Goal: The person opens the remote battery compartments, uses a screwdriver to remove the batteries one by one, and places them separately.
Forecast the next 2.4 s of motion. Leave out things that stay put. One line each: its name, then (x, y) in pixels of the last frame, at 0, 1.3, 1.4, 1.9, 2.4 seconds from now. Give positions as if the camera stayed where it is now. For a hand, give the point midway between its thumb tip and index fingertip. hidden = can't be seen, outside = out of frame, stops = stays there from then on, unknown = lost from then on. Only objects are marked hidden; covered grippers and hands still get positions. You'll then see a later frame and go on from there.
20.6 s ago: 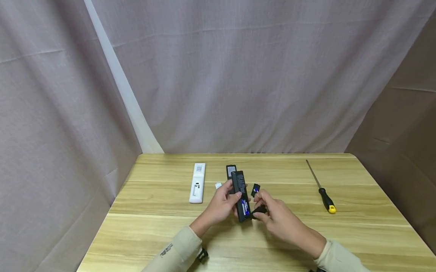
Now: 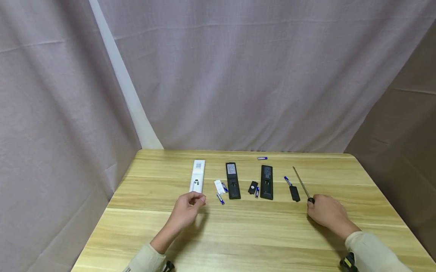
black and yellow screwdriver: (307, 193) (330, 188) stops
right hand: (319, 203) (342, 197) (341, 197) (338, 194) (304, 200)

